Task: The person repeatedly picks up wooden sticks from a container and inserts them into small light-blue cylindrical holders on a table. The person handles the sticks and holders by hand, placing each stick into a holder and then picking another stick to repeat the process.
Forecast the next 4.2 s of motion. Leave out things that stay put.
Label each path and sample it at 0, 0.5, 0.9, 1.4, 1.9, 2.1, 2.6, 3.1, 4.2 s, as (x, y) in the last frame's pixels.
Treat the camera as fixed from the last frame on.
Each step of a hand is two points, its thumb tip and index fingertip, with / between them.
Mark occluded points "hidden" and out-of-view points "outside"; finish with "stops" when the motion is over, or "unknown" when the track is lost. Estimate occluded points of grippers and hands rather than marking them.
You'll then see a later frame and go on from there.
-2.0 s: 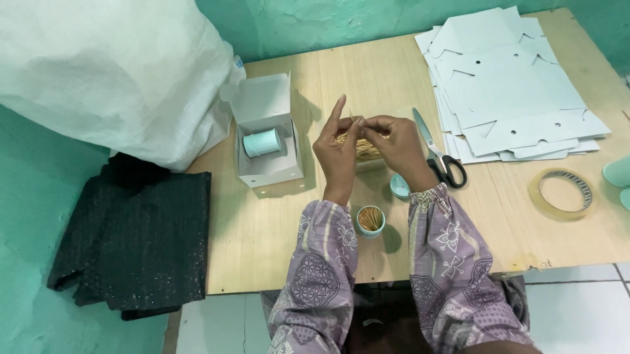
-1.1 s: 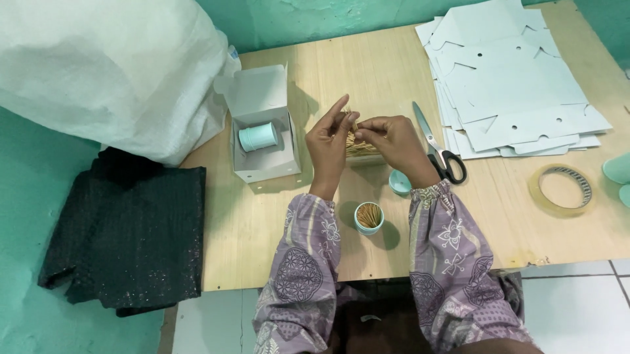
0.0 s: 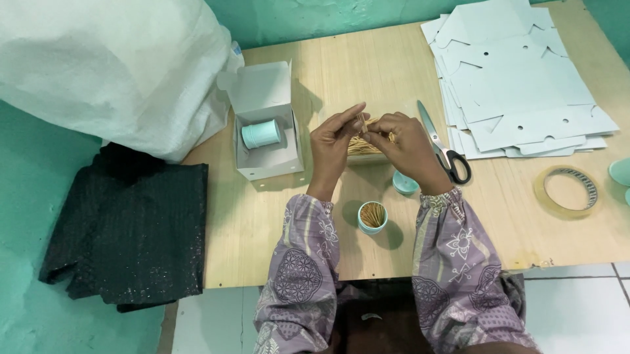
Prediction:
small bunch of wooden toothpicks: (363, 126) (364, 127) (360, 131) (364, 130) (381, 211) (381, 217) (381, 214) hidden hidden
left hand: (365, 122)/(363, 105) (366, 123)/(364, 106) (357, 119)/(352, 104) (370, 125)/(368, 112) (385, 203)/(384, 192) (383, 208)/(386, 200) (374, 208)/(380, 203) (359, 163)/(364, 156) (368, 121)/(364, 103)
right hand: (360, 135)/(362, 135) (361, 136)/(361, 137) (359, 147)/(363, 137) (361, 135)/(364, 136) (382, 210)/(384, 210) (387, 214)/(384, 211) (386, 209)/(386, 203) (384, 146)/(385, 140) (369, 126)/(370, 128)

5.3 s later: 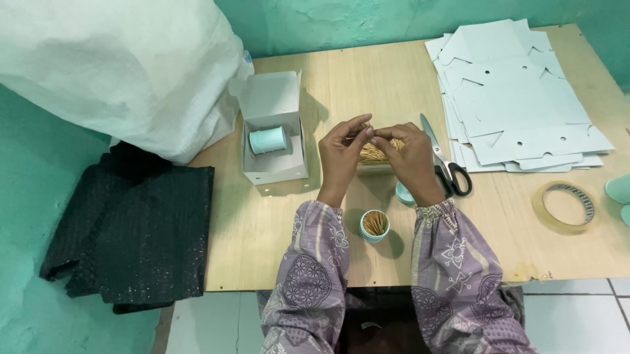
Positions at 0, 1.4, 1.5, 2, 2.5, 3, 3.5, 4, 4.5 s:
small bunch of wooden toothpicks: (369, 129) (371, 132) (369, 135) (367, 134) (371, 139) (385, 194) (390, 231) (389, 232) hidden
left hand: (372, 130)/(367, 113) (374, 131)/(368, 111) (370, 129)/(362, 110) (369, 127)/(362, 113) (376, 131)/(372, 115) (392, 185)/(393, 172) (385, 226)/(392, 218) (385, 228)/(387, 221) (359, 160)/(361, 157)
right hand: (370, 140)/(371, 135) (372, 143)/(367, 144) (373, 141)/(368, 142) (367, 153)/(369, 142) (372, 146)/(370, 147) (381, 198)/(385, 197) (395, 226)/(396, 225) (393, 227)/(395, 224) (384, 162)/(388, 160)

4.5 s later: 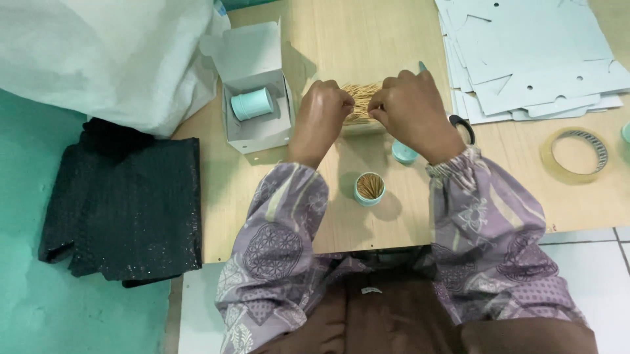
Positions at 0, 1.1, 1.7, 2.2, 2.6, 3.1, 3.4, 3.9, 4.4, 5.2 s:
left hand: (347, 113)/(348, 109) (349, 75)/(347, 68) (350, 78)/(348, 70) (348, 77)/(346, 70) (353, 79)/(350, 72) (357, 82)/(353, 70) (353, 84)/(345, 59) (353, 83)/(348, 64) (341, 78)/(333, 60) (355, 86)/(344, 60)
right hand: (373, 112)/(376, 110) (366, 83)/(366, 82) (356, 88)/(356, 87) (351, 88)/(356, 82) (354, 92)/(354, 92) (356, 90)/(354, 91) (356, 91)/(351, 93) (355, 93)/(351, 95) (355, 111)/(353, 96) (354, 93)/(352, 92)

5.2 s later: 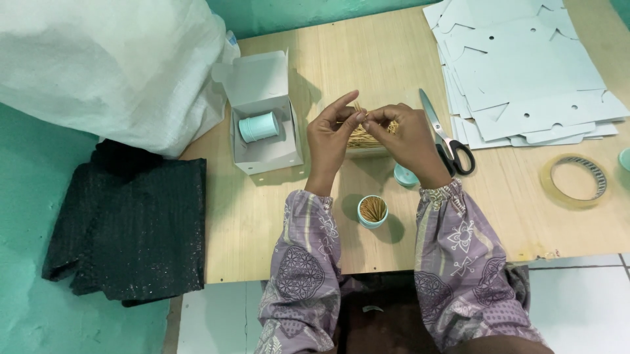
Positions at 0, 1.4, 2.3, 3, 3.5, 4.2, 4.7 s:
small bunch of wooden toothpicks: (360, 114) (363, 119) (383, 202) (382, 208) hidden hidden hidden
left hand: (365, 114)/(354, 90) (369, 113)/(362, 95) (387, 194)/(385, 180) (374, 202)/(380, 194) (358, 157)/(362, 144) (345, 126)/(353, 115) (363, 113)/(359, 96)
right hand: (363, 122)/(362, 120) (360, 126)/(363, 125) (383, 201)/(385, 199) (387, 203)/(387, 200) (390, 149)/(392, 144) (374, 133)/(377, 135) (363, 121)/(364, 121)

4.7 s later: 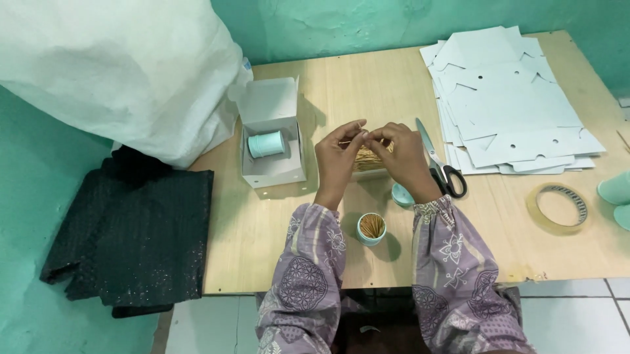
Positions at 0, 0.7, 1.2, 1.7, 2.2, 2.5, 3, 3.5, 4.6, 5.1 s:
small bunch of wooden toothpicks: (364, 134) (361, 131) (352, 127) (364, 130) (359, 126) (361, 127) (370, 129) (369, 128) (355, 126) (357, 130)
left hand: (366, 135)/(363, 120) (362, 136)/(360, 119) (355, 130)/(351, 115) (362, 129)/(367, 119) (365, 127)/(357, 110) (367, 131)/(357, 111) (375, 137)/(365, 110) (372, 135)/(360, 108) (351, 124)/(342, 108) (358, 126)/(353, 107)
right hand: (366, 142)/(367, 142) (367, 129)/(369, 129) (369, 150)/(368, 149) (378, 139)/(378, 137) (365, 137)/(363, 138) (371, 128)/(370, 127) (372, 122)/(370, 119) (379, 127)/(362, 116) (366, 132)/(360, 130) (364, 136)/(362, 131)

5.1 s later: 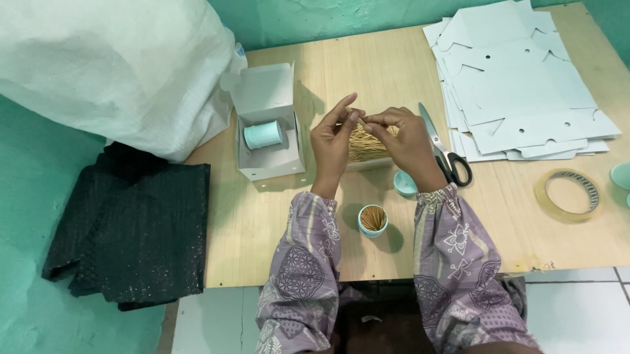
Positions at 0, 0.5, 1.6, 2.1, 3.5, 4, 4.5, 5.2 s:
small bunch of wooden toothpicks: (357, 117) (361, 117) (371, 154) (382, 220) hidden hidden hidden hidden
small bunch of wooden toothpicks: hidden hidden hidden hidden hidden (366, 131) (354, 121) (359, 129)
left hand: (358, 114)/(352, 93) (364, 116)/(356, 96) (374, 148)/(372, 132) (385, 212)/(386, 202) (340, 147)/(345, 147) (365, 136)/(364, 129) (357, 117)/(348, 96) (360, 120)/(352, 105)
right hand: (365, 124)/(363, 118) (367, 125)/(364, 122) (369, 164)/(371, 164) (383, 217)/(382, 211) (376, 146)/(382, 152) (376, 142)/(378, 141) (363, 138)/(364, 131) (360, 137)/(361, 135)

